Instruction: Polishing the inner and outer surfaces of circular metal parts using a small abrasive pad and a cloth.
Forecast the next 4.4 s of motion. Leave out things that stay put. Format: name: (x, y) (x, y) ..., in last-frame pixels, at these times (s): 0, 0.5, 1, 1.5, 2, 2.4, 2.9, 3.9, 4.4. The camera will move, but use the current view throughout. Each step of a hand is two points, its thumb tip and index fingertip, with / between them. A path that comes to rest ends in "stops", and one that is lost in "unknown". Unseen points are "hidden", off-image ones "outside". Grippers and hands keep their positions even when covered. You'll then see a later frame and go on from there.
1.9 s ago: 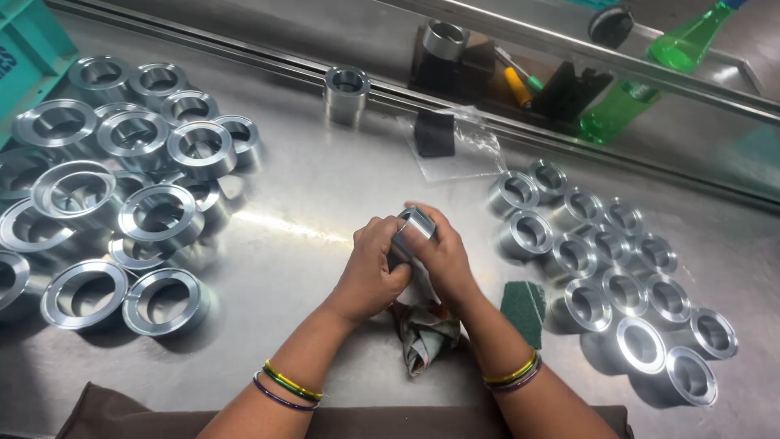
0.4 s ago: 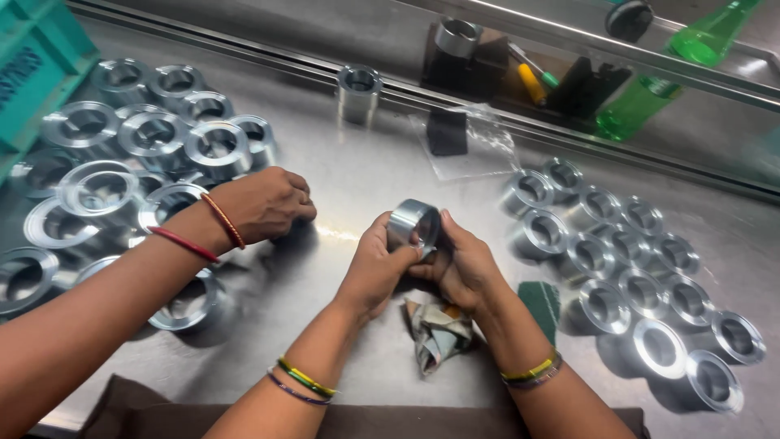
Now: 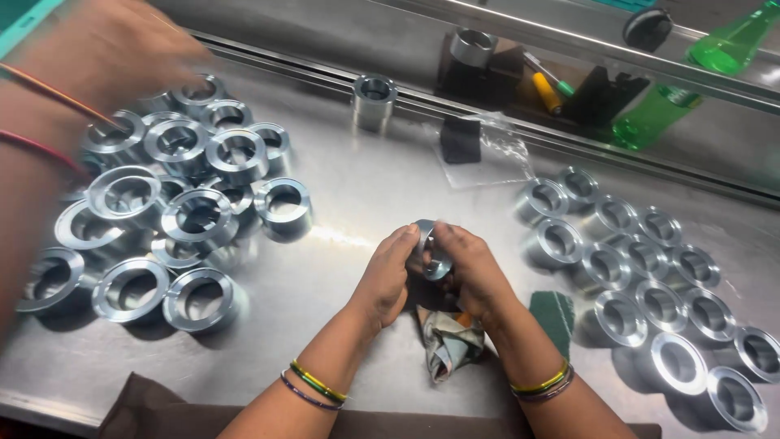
shiny steel ring: (429, 250) (402, 245) (388, 237) (392, 238) (406, 239) (479, 227) (498, 225) stops
shiny steel ring: (283, 206) (283, 206) (283, 206) (283, 206) (283, 206) (279, 210) (410, 235) (442, 244) (439, 246)
left hand: (414, 229)/(427, 243) (369, 219)/(411, 214) (336, 207)/(395, 204) (336, 205)/(397, 205) (379, 215)/(410, 222) (350, 225)/(300, 196) (422, 256)/(415, 229) (432, 275)/(434, 232) (437, 272)/(438, 239)
right hand: (438, 230)/(427, 236) (425, 267)/(422, 230) (519, 237)/(480, 256) (399, 302)/(390, 276) (410, 277)/(410, 250) (468, 246)/(475, 232) (438, 248)/(446, 219) (461, 219)/(436, 226) (446, 234)/(437, 214)

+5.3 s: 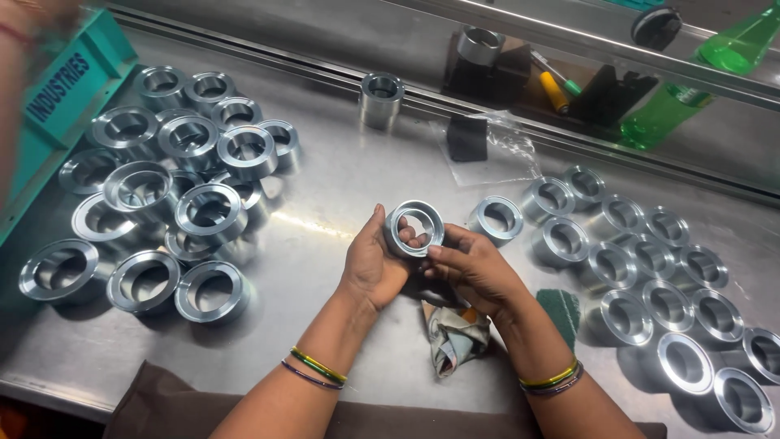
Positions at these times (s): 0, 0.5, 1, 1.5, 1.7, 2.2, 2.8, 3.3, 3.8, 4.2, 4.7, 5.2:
shiny steel ring: (413, 229) (397, 235) (449, 212) (569, 185) (570, 195) stops
shiny steel ring: (211, 213) (211, 213) (211, 213) (203, 194) (217, 194) (399, 208) (449, 234) (423, 233) (417, 234) (440, 250) (439, 265) hidden
green abrasive pad: (558, 315) (558, 315) (558, 315) (558, 315) (558, 315) (558, 315) (558, 315) (558, 315) (537, 309) (571, 257) hidden hidden
left hand: (377, 204)/(400, 223) (354, 203)/(407, 204) (379, 204)/(396, 195) (247, 205)/(208, 212) (256, 205)/(237, 205) (408, 238)/(398, 198) (437, 273)/(448, 224) (430, 255)/(426, 234) (430, 251)/(423, 235) (438, 268)/(435, 249) (431, 287)/(434, 256) (421, 290)/(421, 245)
right hand: (430, 249)/(419, 234) (423, 246)/(415, 221) (443, 246)/(452, 232) (522, 200)/(533, 175) (487, 211)/(490, 189) (435, 229)/(442, 196) (473, 203)/(429, 223) (452, 228)/(439, 248) (526, 312)/(561, 281) (569, 260)/(559, 239) (444, 209)/(426, 214) (402, 264)/(396, 237)

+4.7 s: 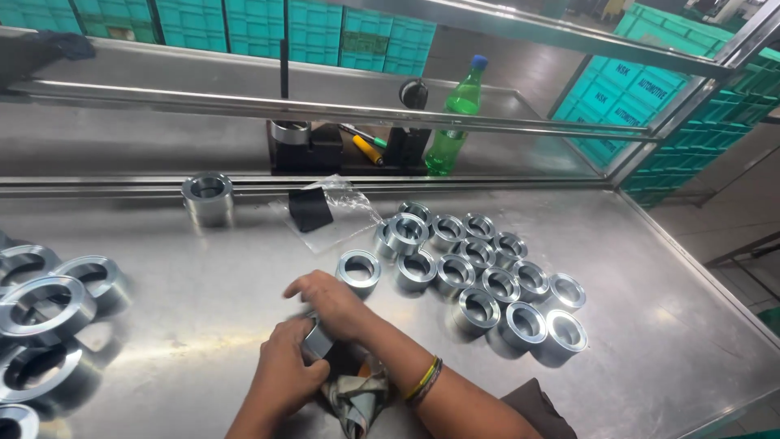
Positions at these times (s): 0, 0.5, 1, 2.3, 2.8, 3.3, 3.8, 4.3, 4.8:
shiny steel ring: (317, 339) hidden hidden hidden (245, 297) (293, 299) stops
left hand: (321, 362)/(314, 330) (316, 368)/(302, 324) (315, 347)/(296, 312) (322, 344)/(315, 310) (266, 311)/(233, 282) (309, 322)/(288, 292) (311, 324)/(289, 295) stops
right hand: (304, 284)/(290, 295) (281, 354)/(266, 330) (263, 357)/(238, 309) (277, 341)/(264, 282) (320, 260)/(304, 240) (318, 281)/(284, 306) (315, 281)/(293, 305) (318, 280)/(294, 305) (319, 281)/(293, 313)

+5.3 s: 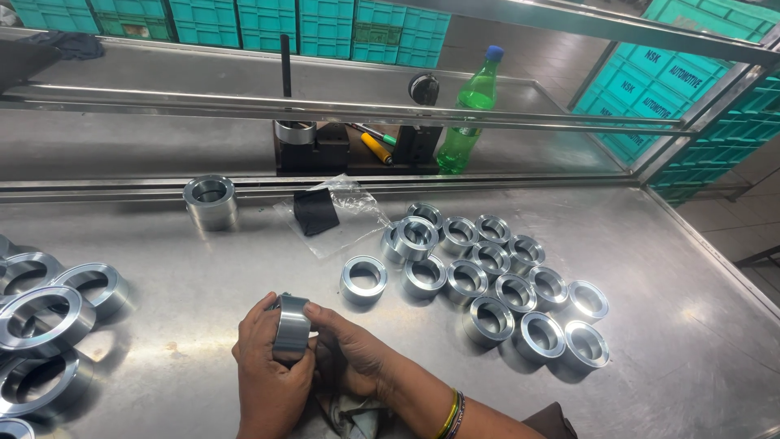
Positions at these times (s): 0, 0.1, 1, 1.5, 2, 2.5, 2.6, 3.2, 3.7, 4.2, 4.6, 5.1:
shiny steel ring: (291, 326) (288, 326) (284, 325) (293, 325) (293, 323) (296, 317) (299, 316) (309, 315) (300, 314) (251, 315) (256, 320) (330, 355)
green abrasive pad: (267, 321) (267, 321) (267, 321) (267, 321) (267, 321) (267, 321) (267, 321) (267, 321) (267, 321) (292, 298) (314, 279) hidden
left hand: (311, 348)/(295, 310) (313, 343)/(297, 313) (305, 341)/(278, 295) (307, 351)/(290, 304) (306, 349)/(292, 309) (309, 340)/(290, 304) (311, 341)/(293, 304) (315, 351)/(304, 305) (313, 346)/(301, 307) (274, 332)/(254, 309) (284, 333)/(269, 316) (337, 375)/(332, 326)
right hand: (316, 303)/(291, 332) (309, 308)/(288, 336) (301, 323)/(287, 315) (322, 291)/(287, 334) (321, 289)/(285, 331) (324, 282)/(276, 331) (322, 280)/(274, 331) (321, 282)/(293, 304) (326, 284)/(300, 310) (286, 372)/(282, 327) (330, 279)/(324, 266) (316, 302)/(306, 303)

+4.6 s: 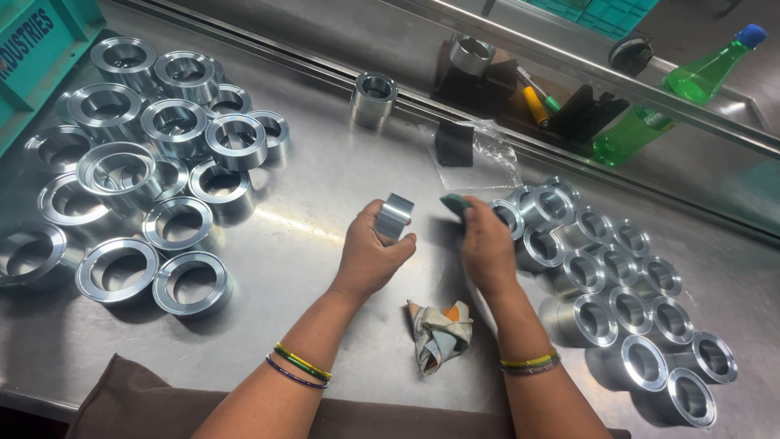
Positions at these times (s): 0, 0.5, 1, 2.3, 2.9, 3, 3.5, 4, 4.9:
shiny steel ring: (392, 217) (437, 279) (427, 281) (435, 269) (407, 211) (411, 212) (446, 235) (436, 233) (407, 223)
green abrasive pad: (455, 205) hidden hidden hidden (438, 237) (392, 156) stops
left hand: (413, 239)/(403, 219) (437, 299)/(449, 255) (431, 295)/(438, 259) (435, 276)/(441, 248) (414, 235)/(405, 198) (416, 239)/(409, 199) (438, 272)/(451, 231) (434, 261)/(435, 218) (377, 205)/(392, 216)
right hand: (464, 212)/(461, 198) (450, 226)/(434, 224) (438, 225)/(420, 207) (437, 232)/(423, 200) (451, 232)/(449, 224) (453, 224)/(442, 209) (470, 213)/(434, 221) (449, 227)/(433, 213) (444, 234)/(426, 232)

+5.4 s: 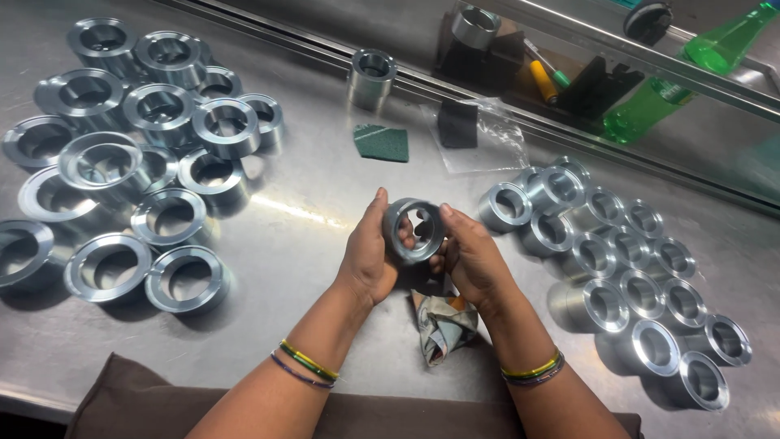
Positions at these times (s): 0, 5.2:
left hand: (374, 190)/(399, 219) (228, 125)/(186, 96)

